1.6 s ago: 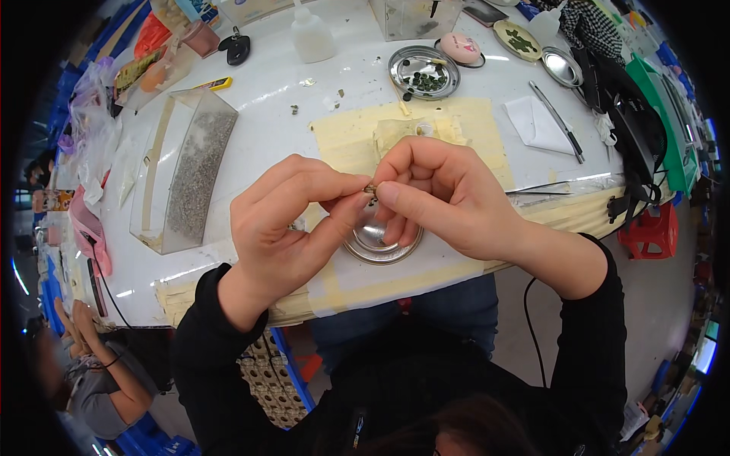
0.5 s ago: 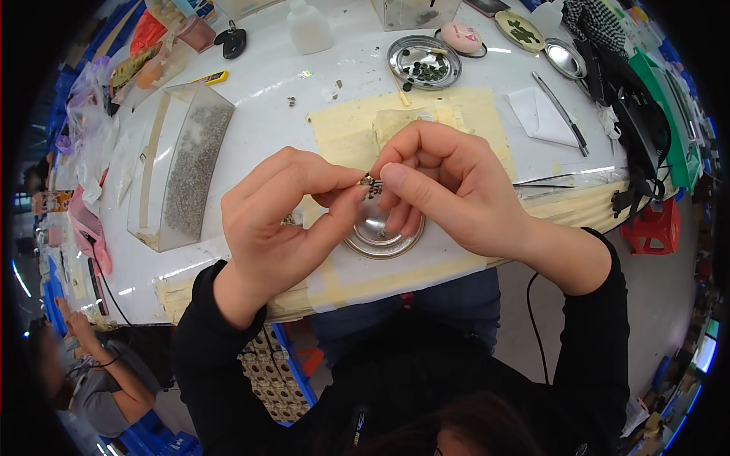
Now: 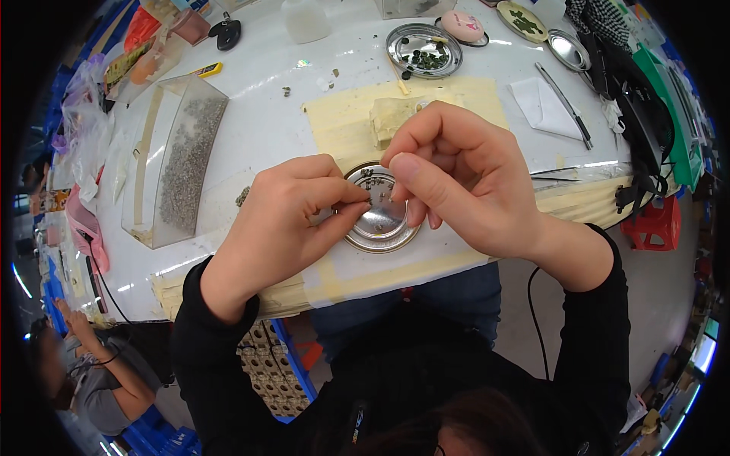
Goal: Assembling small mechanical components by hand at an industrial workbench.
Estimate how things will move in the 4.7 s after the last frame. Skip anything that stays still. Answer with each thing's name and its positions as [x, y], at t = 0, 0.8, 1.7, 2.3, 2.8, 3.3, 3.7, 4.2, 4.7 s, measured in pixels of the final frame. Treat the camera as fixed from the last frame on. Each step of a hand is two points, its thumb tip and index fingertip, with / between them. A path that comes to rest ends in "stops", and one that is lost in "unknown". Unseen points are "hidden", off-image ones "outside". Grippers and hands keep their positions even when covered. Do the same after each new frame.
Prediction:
small metal component: hidden hidden [379, 195] [375, 175] [378, 181] [379, 181] [375, 172] hidden hidden
left hand: [351, 210]/[360, 198] [347, 190]/[359, 179] [363, 192]/[374, 193] [352, 184]/[360, 164] [351, 187]/[360, 167] [351, 189]/[363, 169] [349, 183]/[359, 165] [358, 191]/[373, 175] [265, 136]/[263, 127]
right hand: [402, 166]/[392, 162] [394, 228]/[391, 218] [388, 204]/[397, 189] [390, 180]/[386, 181] [393, 181]/[388, 187] [392, 178]/[384, 191] [395, 172]/[387, 185] [435, 114]/[415, 127] [530, 40]/[494, 52]

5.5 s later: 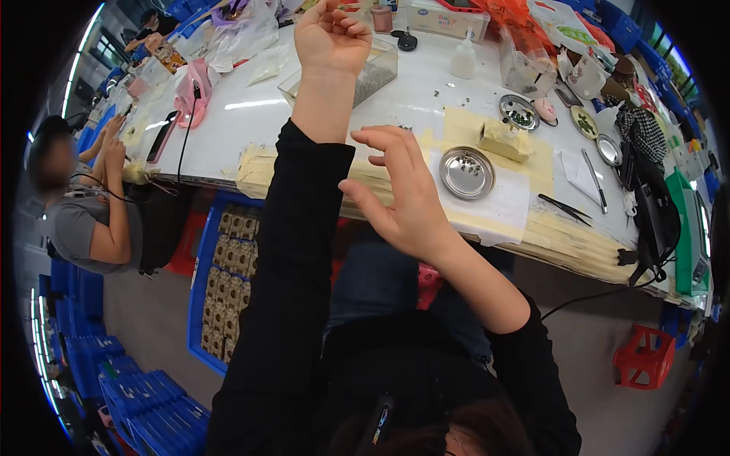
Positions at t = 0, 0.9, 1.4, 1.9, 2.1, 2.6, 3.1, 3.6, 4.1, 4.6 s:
left hand: [311, 6]/[324, 5] outside [402, 18]/[426, 6] [615, 372]/[634, 337] [644, 334]/[640, 315] outside [418, 134]/[415, 127] [405, 142]/[403, 134] [482, 118]/[480, 125] [476, 136]/[481, 133]
right hand: [347, 196]/[358, 148] outside/[312, 431] [412, 384]/[386, 346] unknown

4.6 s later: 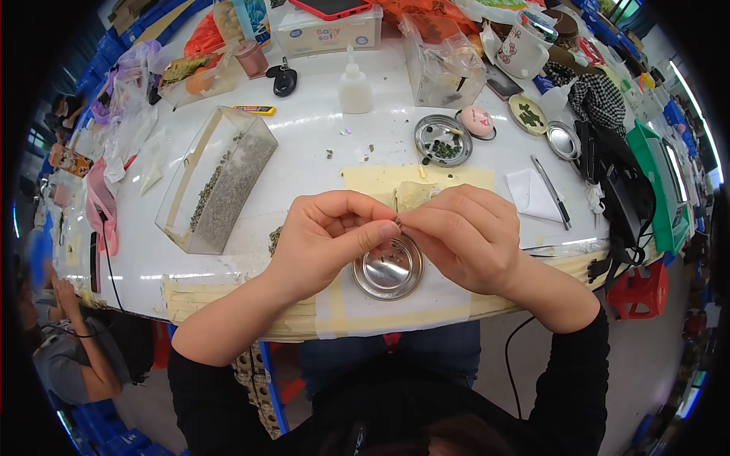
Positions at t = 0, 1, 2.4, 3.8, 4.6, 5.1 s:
small metal component: [397, 220] [395, 227] [396, 229] [402, 237] stops
left hand: [384, 232]/[391, 219] [388, 244]/[388, 227] [382, 244]/[388, 221] [390, 248]/[391, 235] [383, 250]/[390, 236] [383, 250]/[390, 237]
right hand: [415, 230]/[417, 215] [407, 231]/[409, 223] [408, 228]/[400, 232] [442, 214]/[451, 199] [429, 228]/[433, 218] [428, 229]/[433, 219]

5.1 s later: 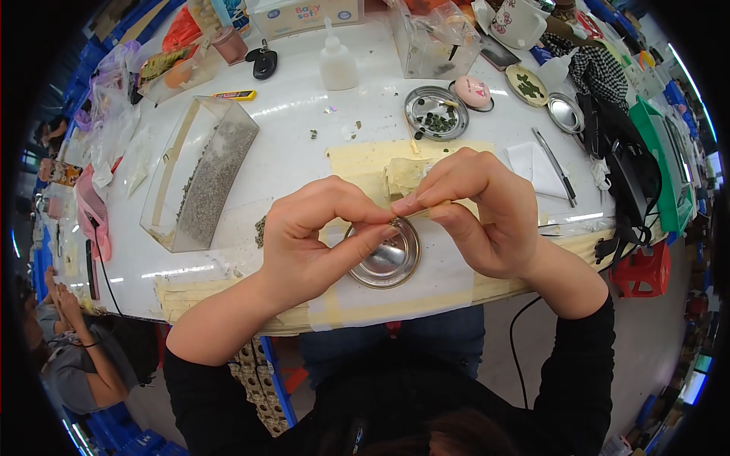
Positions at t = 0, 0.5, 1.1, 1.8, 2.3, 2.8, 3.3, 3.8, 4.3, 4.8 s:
small metal component: [394, 221] [394, 220] [391, 216] [380, 209] [387, 214] [388, 221] [377, 209] [378, 205] [386, 219] [383, 212]
thin glue applicator needle: [411, 213] [425, 188] [439, 161] hidden hidden hidden hidden hidden hidden hidden
left hand: [375, 235]/[382, 220] [376, 235]/[383, 220] [373, 230]/[379, 216] [371, 222]/[373, 204] [371, 227]/[374, 210] [371, 230]/[376, 220] [362, 215]/[365, 204] [363, 213]/[363, 201] [369, 226]/[375, 217] [367, 220]/[368, 209]

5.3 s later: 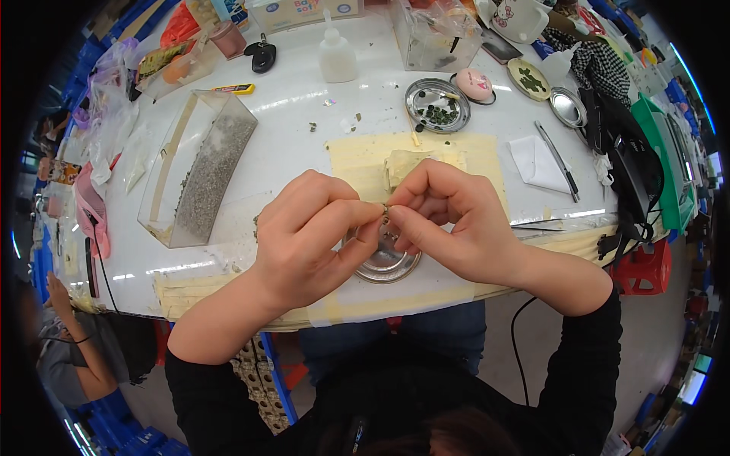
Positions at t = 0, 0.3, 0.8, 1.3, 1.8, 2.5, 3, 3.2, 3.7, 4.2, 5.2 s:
left hand: [364, 219]/[371, 209] [366, 215]/[369, 204] [368, 215]/[377, 198] [367, 217]/[376, 206] [377, 227]/[384, 212] [370, 220]/[376, 205] [367, 214]/[372, 203] [365, 213]/[372, 202] [367, 225]/[376, 212] stops

